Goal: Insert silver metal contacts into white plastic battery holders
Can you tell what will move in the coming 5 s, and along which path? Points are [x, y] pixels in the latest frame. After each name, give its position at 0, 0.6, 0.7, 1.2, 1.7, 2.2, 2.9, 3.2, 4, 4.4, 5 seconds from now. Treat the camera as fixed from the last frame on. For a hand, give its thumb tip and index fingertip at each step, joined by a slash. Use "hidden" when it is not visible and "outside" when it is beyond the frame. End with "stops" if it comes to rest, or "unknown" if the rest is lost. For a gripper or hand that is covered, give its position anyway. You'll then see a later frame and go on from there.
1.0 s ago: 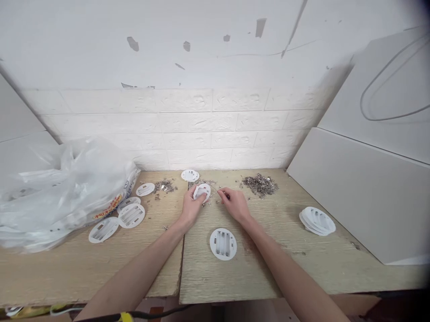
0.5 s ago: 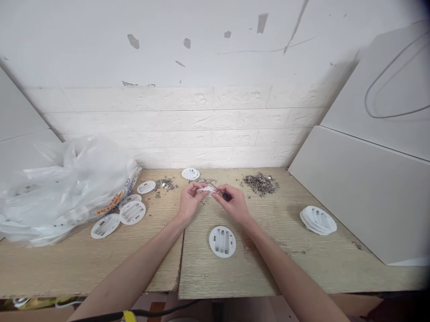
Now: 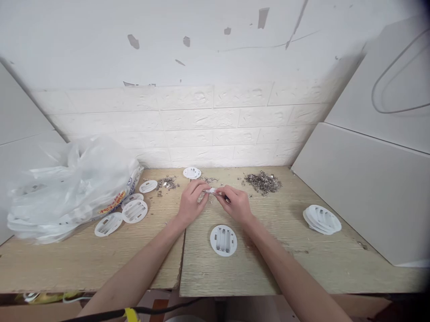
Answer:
round white plastic battery holder: [209, 191] [213, 203] [213, 202] [199, 226] [194, 221] [195, 224] [188, 195] [187, 194] [206, 198] [209, 191] [208, 194]
small thin screwdriver: [222, 194] [225, 199] [227, 192] [242, 182] [232, 188] [225, 190] [226, 189] [225, 189] [216, 192] [220, 190] [223, 185]
left hand: [206, 192]/[211, 189] [210, 196]/[212, 196] [208, 194]/[210, 194] [202, 220]/[207, 222] [195, 216]/[204, 220] [194, 217]/[203, 220] [195, 186]/[197, 189] [195, 186]/[194, 186] [206, 191]/[209, 189] [206, 190]/[211, 183] [204, 187]/[210, 187]
right hand: [216, 193]/[215, 194] [215, 195]/[217, 200] [222, 189]/[227, 202] [237, 178]/[237, 194] [227, 184]/[230, 198] [221, 188]/[225, 201] [222, 187]/[228, 200] [220, 188]/[226, 201] [211, 193]/[210, 193] [215, 189]/[213, 192] [219, 186]/[218, 191]

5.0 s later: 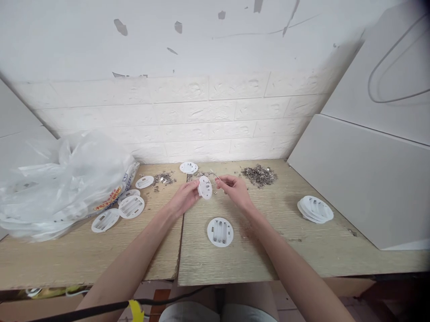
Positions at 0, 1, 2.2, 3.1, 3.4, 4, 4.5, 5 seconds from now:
round white plastic battery holder: [205, 188] [204, 189] [202, 186] [200, 185] [200, 186] [201, 188] [197, 185] [198, 185]
small thin screwdriver: [219, 179] [219, 183] [219, 187] [219, 186] [219, 185] [212, 186] stops
left hand: [200, 181]/[206, 181] [201, 181]/[205, 184] [199, 180]/[202, 183] [197, 178]/[200, 181] [197, 178]/[201, 182] [204, 183]/[206, 183] [193, 174]/[199, 178] [195, 176]/[199, 184]
right hand: [216, 180]/[214, 185] [214, 183]/[211, 182] [216, 186]/[213, 188] [217, 185]/[214, 187] [217, 185]/[214, 187] [217, 189]/[214, 194] [215, 185]/[212, 187] [215, 186]/[212, 188]

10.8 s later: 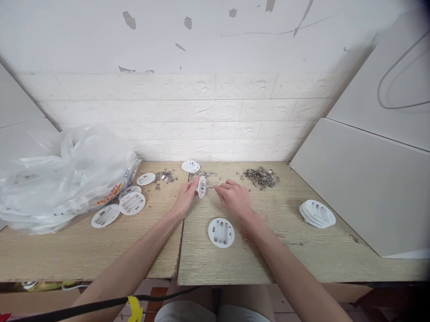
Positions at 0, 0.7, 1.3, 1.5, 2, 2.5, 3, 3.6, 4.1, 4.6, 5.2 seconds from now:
round white plastic battery holder: [202, 187] [200, 184] [211, 188] [210, 190] [209, 194] [212, 195] [213, 201] [210, 201] [210, 204] [210, 203] [217, 189]
small thin screwdriver: [214, 187] [216, 187] [216, 185] [214, 186] [213, 186] [216, 183] [215, 186] [214, 188] [215, 188] [211, 186] [225, 179]
left hand: [200, 177]/[203, 190] [196, 175]/[200, 180] [207, 186]/[207, 184] [209, 189]/[207, 185] [206, 191]/[207, 183] [207, 184]/[210, 184] [211, 196]/[212, 191] [204, 196]/[208, 191] [205, 200]/[209, 194] [209, 199]/[208, 190] [211, 191]/[214, 180]
right hand: [220, 190]/[217, 195] [218, 186]/[213, 186] [212, 186]/[210, 187] [210, 187]/[209, 190] [209, 189]/[207, 190] [212, 186]/[211, 186] [211, 189]/[209, 187] [210, 189]/[207, 187] [210, 189]/[205, 188] [210, 188]/[206, 188] [219, 181]/[218, 180]

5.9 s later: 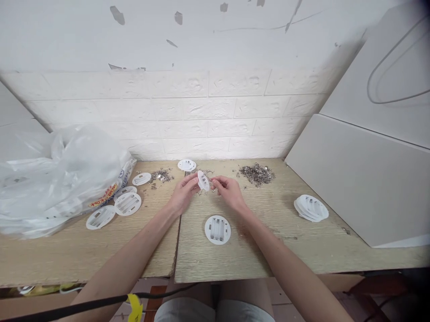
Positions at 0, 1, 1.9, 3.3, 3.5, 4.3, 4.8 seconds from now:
small thin screwdriver: [215, 182] [216, 183] [212, 186] [212, 186] [212, 186] [210, 185] [223, 186]
left hand: [199, 178]/[202, 174] [198, 177]/[203, 175] [206, 188]/[208, 180] [194, 174]/[200, 180] [194, 174]/[200, 180] [202, 181]/[206, 181] [212, 195]/[203, 173]
right hand: [213, 180]/[208, 182] [215, 181]/[212, 188] [212, 188]/[212, 195] [214, 186]/[213, 193] [214, 186]/[214, 195] [214, 187]/[212, 193] [218, 176]/[214, 179]

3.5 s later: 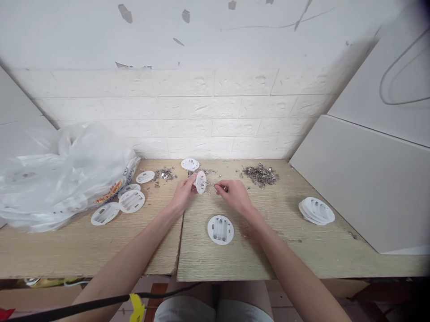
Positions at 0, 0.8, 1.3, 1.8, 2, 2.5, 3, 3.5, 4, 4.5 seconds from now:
round white plastic battery holder: [201, 182] [204, 185] [210, 188] [208, 185] [209, 188] [211, 193] [209, 194] [213, 190] [208, 189] [212, 182]
small thin screwdriver: [216, 186] [213, 185] [227, 186] [221, 182] [219, 183] [218, 184] [220, 182] [224, 177] [218, 180] [223, 179]
left hand: [198, 173]/[203, 180] [206, 180]/[209, 181] [215, 195]/[207, 172] [207, 182]/[207, 175] [208, 183]/[209, 183] [212, 191]/[212, 191] [209, 196]/[210, 195] [212, 188]/[214, 187] [210, 188]/[209, 190] [210, 191]/[214, 180]
right hand: [217, 186]/[218, 195] [217, 187]/[215, 193] [222, 176]/[217, 179] [214, 182]/[212, 183] [212, 184]/[210, 183] [213, 186]/[209, 186] [211, 189]/[208, 189] [214, 183]/[212, 182] [212, 184]/[209, 184] [216, 181]/[214, 177]

